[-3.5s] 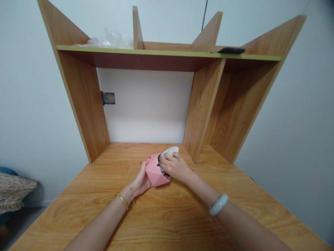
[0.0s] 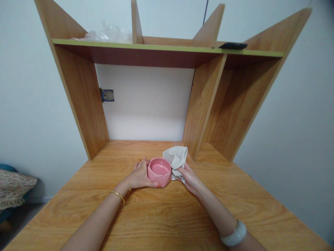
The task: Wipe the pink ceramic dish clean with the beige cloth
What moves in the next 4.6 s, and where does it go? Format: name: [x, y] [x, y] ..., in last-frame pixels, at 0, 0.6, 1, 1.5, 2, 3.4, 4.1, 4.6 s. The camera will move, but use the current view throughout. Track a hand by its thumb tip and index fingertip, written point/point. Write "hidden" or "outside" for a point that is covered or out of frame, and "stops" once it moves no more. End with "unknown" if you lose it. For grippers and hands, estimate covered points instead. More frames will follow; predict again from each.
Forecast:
beige cloth: [176, 160] [176, 161] [182, 164] [180, 174] stops
left hand: [160, 188]/[152, 161] [157, 189]/[151, 162] [155, 187]/[149, 161] [153, 186]/[147, 161] [153, 186]/[147, 162] [157, 179]/[148, 154] [146, 160]/[145, 153] [147, 161]/[145, 158]
right hand: [172, 166]/[172, 156] [173, 165]/[173, 157] [183, 161]/[183, 156] [188, 177]/[182, 167] [197, 167]/[194, 164] [195, 172]/[190, 168] [193, 170]/[186, 162] [200, 168]/[195, 165]

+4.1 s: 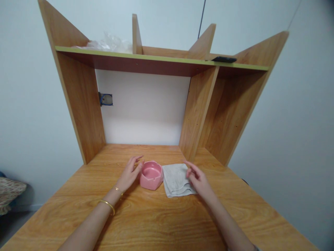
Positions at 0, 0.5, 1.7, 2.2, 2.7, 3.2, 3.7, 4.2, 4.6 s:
pink ceramic dish: [151, 175] [151, 175] [151, 174] [163, 166] [224, 170] [249, 189] [248, 190] [250, 193] [250, 193]
beige cloth: [178, 180] [178, 180] [175, 175] [175, 180] [171, 176] [172, 179] [170, 179] [172, 180] [193, 186]
left hand: [143, 165]/[142, 157] [144, 166]/[142, 162] [158, 181]/[145, 158] [169, 174]/[156, 151] [236, 181]/[220, 156] [271, 201]/[248, 176] [273, 204]/[241, 171] [195, 174]/[198, 167] [197, 192]/[189, 178]
right hand: [189, 175]/[182, 166] [196, 173]/[191, 170] [177, 172]/[173, 167] [173, 174]/[175, 169] [173, 169]/[173, 166] [175, 180]/[176, 174] [175, 180]/[176, 173] [180, 171]/[179, 167] [199, 179]/[197, 167]

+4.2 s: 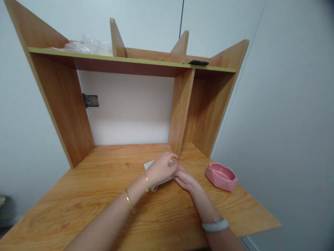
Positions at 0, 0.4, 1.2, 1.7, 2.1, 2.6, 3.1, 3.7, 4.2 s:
pink ceramic dish: [221, 177] [221, 177] [221, 177] [222, 178] [198, 170] [194, 171] stops
beige cloth: [158, 174] [174, 177] [179, 172] [149, 160] [150, 168] [151, 174] [158, 198] [167, 161] [169, 178]
left hand: [178, 167]/[181, 161] [179, 183]/[174, 171] [165, 144]/[164, 146] [142, 135]/[142, 135] [143, 137]/[143, 136] [147, 141]/[148, 139] [142, 165]/[143, 160] [159, 203]/[168, 202] [145, 173]/[151, 166]
right hand: [167, 166]/[166, 163] [180, 170]/[181, 161] [196, 186]/[194, 177] [225, 174]/[228, 173] [203, 170]/[201, 167] [197, 160]/[200, 156] [169, 157]/[165, 148] [181, 130]/[177, 122] [199, 160]/[194, 152]

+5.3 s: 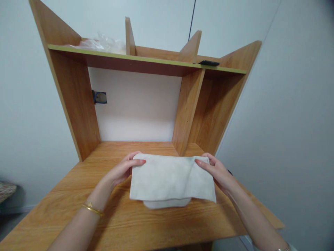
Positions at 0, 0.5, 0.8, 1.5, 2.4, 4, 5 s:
beige cloth: [172, 179] [169, 190] [177, 186] [217, 196] [219, 200] stops
left hand: [146, 162]/[144, 162] [167, 162]/[163, 166] [170, 172]/[164, 169] [212, 210]/[202, 199] [121, 180]/[123, 171] [127, 183]/[127, 173] [140, 183]/[143, 173]
right hand: [197, 162]/[202, 162] [167, 169]/[170, 160] [187, 177]/[191, 164] [224, 177]/[224, 171] [156, 187]/[159, 173] [158, 183]/[158, 173] [224, 196]/[225, 185]

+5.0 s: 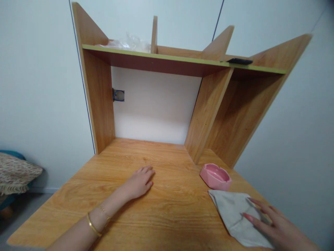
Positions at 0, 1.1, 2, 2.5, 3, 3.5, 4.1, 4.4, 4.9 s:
pink ceramic dish: [216, 177] [193, 164] [147, 158] [118, 154] stops
beige cloth: [241, 217] hidden [133, 186] [114, 181] [105, 183] [104, 183] [109, 179] [108, 172] [110, 180]
left hand: [152, 183]/[155, 173] [190, 173]/[188, 171] unknown

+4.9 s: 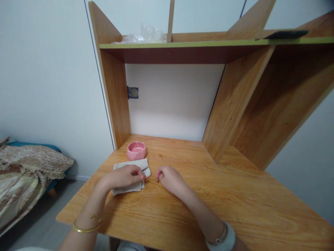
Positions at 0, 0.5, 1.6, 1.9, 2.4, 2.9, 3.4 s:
left hand: [145, 177]/[140, 182] [144, 172]/[138, 166] [182, 185]/[176, 186] [182, 185]/[176, 186] [176, 186]/[172, 183] [143, 184]/[142, 174] [153, 160]/[148, 163]
right hand: [162, 178]/[156, 182] [185, 172]/[180, 173] [191, 178]/[186, 182] [190, 178]/[186, 183] [190, 179]/[187, 183] [190, 180]/[187, 183] [146, 177]/[142, 176]

